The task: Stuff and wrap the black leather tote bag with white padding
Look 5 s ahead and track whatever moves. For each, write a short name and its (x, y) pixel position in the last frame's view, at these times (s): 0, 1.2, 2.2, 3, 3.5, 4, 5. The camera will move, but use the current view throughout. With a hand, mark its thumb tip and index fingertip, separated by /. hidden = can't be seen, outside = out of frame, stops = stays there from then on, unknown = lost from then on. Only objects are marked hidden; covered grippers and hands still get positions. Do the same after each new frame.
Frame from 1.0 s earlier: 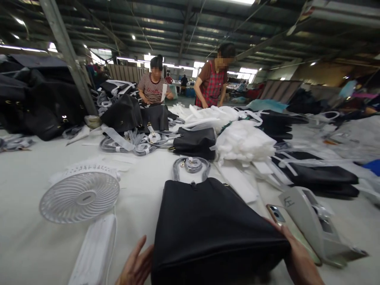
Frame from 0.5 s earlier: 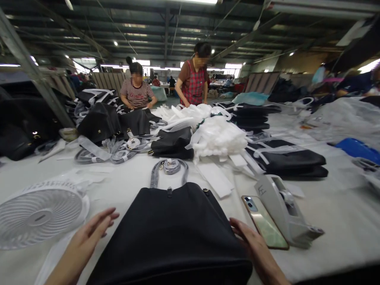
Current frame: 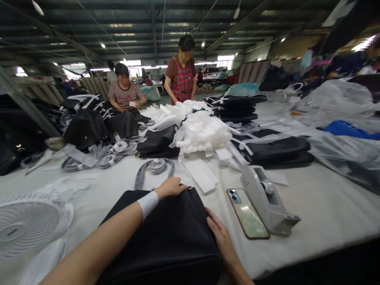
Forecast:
black leather tote bag: (163, 237) (167, 235) (161, 228) (170, 230) (161, 249) (167, 241) (157, 257)
left hand: (184, 176)/(183, 175) (187, 164)/(184, 172) (135, 213)/(136, 211) (136, 204)/(132, 200) (94, 257)/(110, 225) (134, 212)/(138, 205) outside/(110, 254)
right hand: (209, 215)/(205, 206) (187, 194)/(180, 186) (188, 184)/(188, 180) (191, 199)/(195, 185) (198, 209)/(203, 191) (190, 207)/(195, 192) (212, 275)/(201, 237)

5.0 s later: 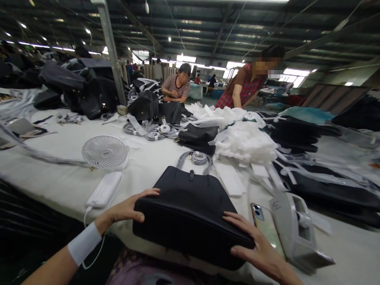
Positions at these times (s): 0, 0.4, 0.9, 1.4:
left hand: (144, 218)/(157, 196) (161, 191)/(157, 198) (159, 197)/(155, 201) (157, 194)/(152, 187)
right hand: (234, 247)/(227, 221) (217, 204)/(220, 217) (221, 209)/(228, 214) (196, 209)/(199, 194)

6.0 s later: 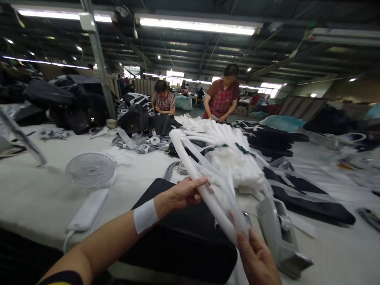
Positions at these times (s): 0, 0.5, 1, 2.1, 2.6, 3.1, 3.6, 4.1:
black leather tote bag: (181, 230) (181, 230) (182, 233) hidden hidden (180, 227) (174, 233) (172, 230)
long white foam tube: (203, 186) (182, 187) (180, 186) hidden hidden hidden hidden hidden
translucent plastic strip: (229, 194) (239, 226) (254, 269) hidden hidden (210, 204) stops
left hand: (208, 177)/(206, 183) (190, 182)/(190, 190) (168, 249)/(169, 209) unknown

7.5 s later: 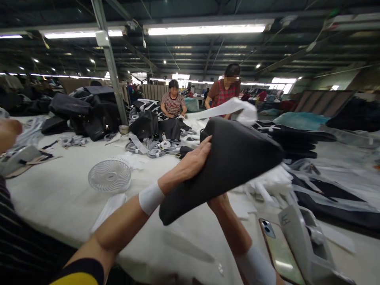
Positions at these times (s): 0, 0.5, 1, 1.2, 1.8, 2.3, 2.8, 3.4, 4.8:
black leather tote bag: (223, 166) (200, 231) (199, 234) (196, 232) (193, 232) stops
flat white foam sheet: (240, 204) (240, 204) (240, 204) (240, 204) (240, 204) (240, 204) (240, 204) (237, 202) (223, 244)
left hand: (209, 145)/(214, 140) (210, 226)/(211, 211) (210, 225)/(210, 210) (208, 224)/(207, 209) (145, 222)/(151, 202) (131, 208)/(142, 192) (217, 237)/(213, 213) stops

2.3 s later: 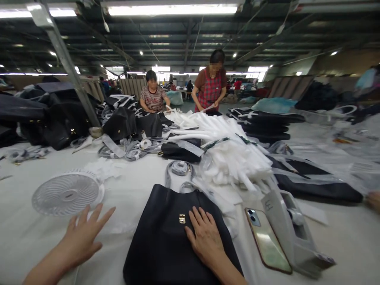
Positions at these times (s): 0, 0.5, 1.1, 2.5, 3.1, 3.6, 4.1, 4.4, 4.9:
flat white foam sheet: (224, 198) (224, 198) (222, 196) (208, 250) (213, 218) (250, 257) (256, 246) (240, 233) (231, 232)
left hand: (100, 229)/(115, 205) (203, 240)/(199, 213) (203, 240)/(199, 214) (201, 240)/(196, 214) (201, 237)/(197, 216) (226, 216)/(223, 211) (212, 204)/(212, 210) (211, 203)/(211, 209) (215, 203)/(213, 210)
right hand: (188, 226)/(189, 211) (216, 210)/(217, 198) (219, 193)/(219, 189) (226, 251)/(218, 243) (228, 234)/(233, 228) (247, 244)/(247, 247) (240, 222)/(246, 236) (225, 212)/(227, 219) (212, 211)/(210, 213)

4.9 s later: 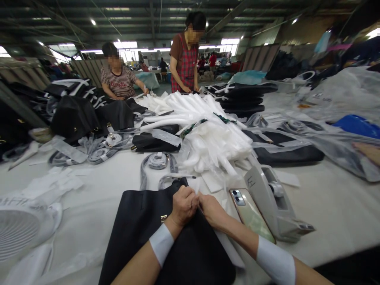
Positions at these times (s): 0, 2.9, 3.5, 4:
black leather tote bag: (166, 237) (160, 230) (172, 219) (170, 224)
flat white foam sheet: (217, 226) (204, 202) stops
left hand: (197, 197)/(196, 203) (202, 196)/(207, 197) (161, 160)/(161, 165) (162, 165)/(161, 169)
right hand: (196, 204)/(195, 206) (196, 224)/(189, 230) (195, 226)/(186, 227) (193, 224)/(185, 227)

